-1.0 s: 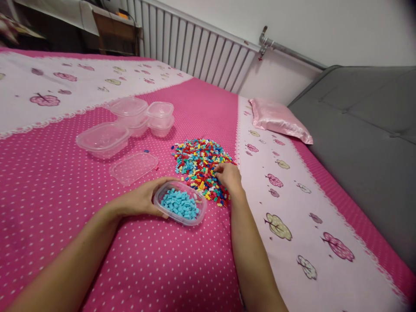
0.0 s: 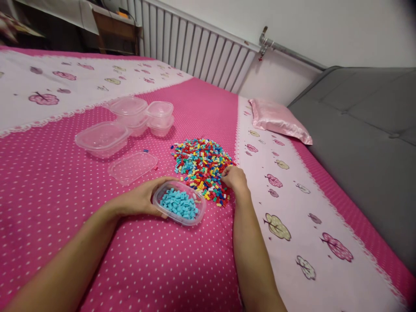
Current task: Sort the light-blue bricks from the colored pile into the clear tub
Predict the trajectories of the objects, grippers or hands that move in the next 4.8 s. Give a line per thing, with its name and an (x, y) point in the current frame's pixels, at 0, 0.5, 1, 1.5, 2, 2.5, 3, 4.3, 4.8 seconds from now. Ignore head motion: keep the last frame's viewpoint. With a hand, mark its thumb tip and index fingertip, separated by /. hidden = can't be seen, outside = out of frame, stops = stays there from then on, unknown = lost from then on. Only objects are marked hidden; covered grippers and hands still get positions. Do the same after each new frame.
clear plastic tub of light-blue bricks: (179, 204) (179, 203) (179, 203) (180, 203) (179, 204) (180, 203) (179, 203) (176, 215) (176, 215)
left hand: (169, 217)/(180, 183) (169, 217)/(180, 183) (169, 217)/(179, 184) (169, 217)/(179, 183) (169, 218)/(179, 183) (169, 218)/(179, 183) (169, 218)/(179, 184) (160, 230)/(177, 193) (159, 231)/(177, 194)
right hand: (225, 180)/(222, 177) (224, 179)/(222, 180) (244, 157)/(244, 159) (203, 170)/(200, 168) (209, 189)/(210, 185) (214, 174)/(212, 170) (219, 190)/(217, 187) (226, 155)/(229, 159) (217, 154)/(217, 157)

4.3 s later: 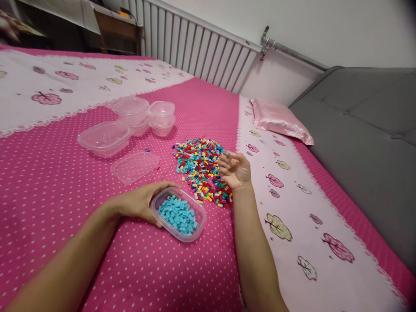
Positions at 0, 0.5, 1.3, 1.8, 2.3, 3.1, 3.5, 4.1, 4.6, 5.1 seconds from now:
clear plastic tub of light-blue bricks: (178, 214) (178, 215) (178, 215) (179, 214) (178, 215) (178, 214) (178, 215) (181, 202) (183, 191) (186, 193)
handful of light-blue bricks: hidden hidden hidden hidden hidden (219, 175) (215, 170) (208, 173) (200, 175) hidden
right hand: (228, 155)/(231, 159) (219, 154)/(218, 157) (196, 173)/(193, 171) (194, 177)/(192, 175) (194, 177)/(192, 178) (210, 161)/(210, 160) (210, 160)/(208, 159) (194, 157)/(194, 167) (195, 155)/(193, 167) (207, 158)/(192, 170)

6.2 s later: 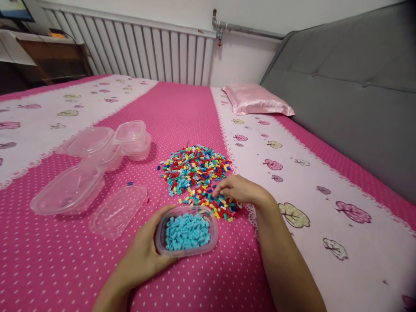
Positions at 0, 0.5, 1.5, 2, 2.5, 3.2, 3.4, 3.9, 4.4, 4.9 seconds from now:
right hand: (222, 191)/(213, 197) (212, 186)/(206, 184) (206, 183)/(201, 180) (204, 181)/(203, 181) (208, 172)/(209, 172) (212, 169)/(215, 171) (214, 168)/(216, 169) (209, 191)/(207, 191) (205, 188)/(207, 191) (204, 179)/(210, 180)

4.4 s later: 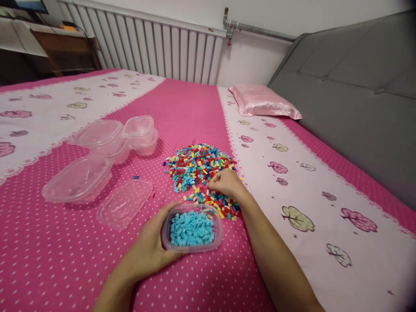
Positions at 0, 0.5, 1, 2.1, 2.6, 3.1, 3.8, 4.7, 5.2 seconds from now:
right hand: (210, 186)/(211, 189) (209, 176)/(215, 178) (214, 173)/(213, 168) (202, 180)/(200, 174) (201, 176)/(204, 174) (210, 165)/(209, 164) (193, 187)/(182, 187) (214, 188)/(211, 190) (201, 188)/(196, 184)

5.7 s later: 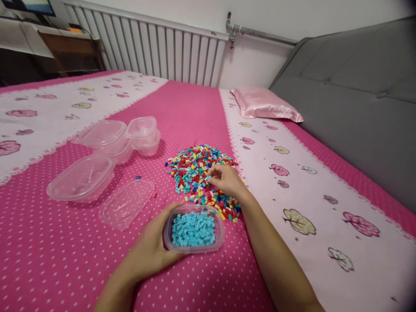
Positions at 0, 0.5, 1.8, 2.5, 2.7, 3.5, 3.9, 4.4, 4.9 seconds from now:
handful of light-blue bricks: (209, 179) hidden (221, 169) hidden hidden hidden hidden hidden hidden
right hand: (207, 182)/(206, 180) (202, 182)/(205, 179) (224, 164)/(224, 162) (217, 192)/(215, 193) (204, 188)/(206, 190) (205, 169)/(204, 170) (202, 185)/(195, 183) (203, 186)/(197, 183) (203, 188)/(196, 186)

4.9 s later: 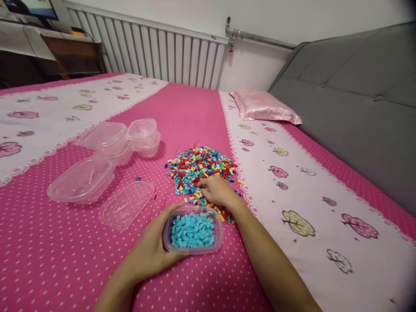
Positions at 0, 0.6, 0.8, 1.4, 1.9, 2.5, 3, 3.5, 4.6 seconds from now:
right hand: (203, 189)/(196, 188) (201, 194)/(199, 194) (201, 192)/(201, 191) (211, 170)/(207, 169) (196, 187)/(191, 184) (196, 190)/(191, 184) (196, 189)/(194, 187) (204, 172)/(206, 173) (195, 175)/(187, 187)

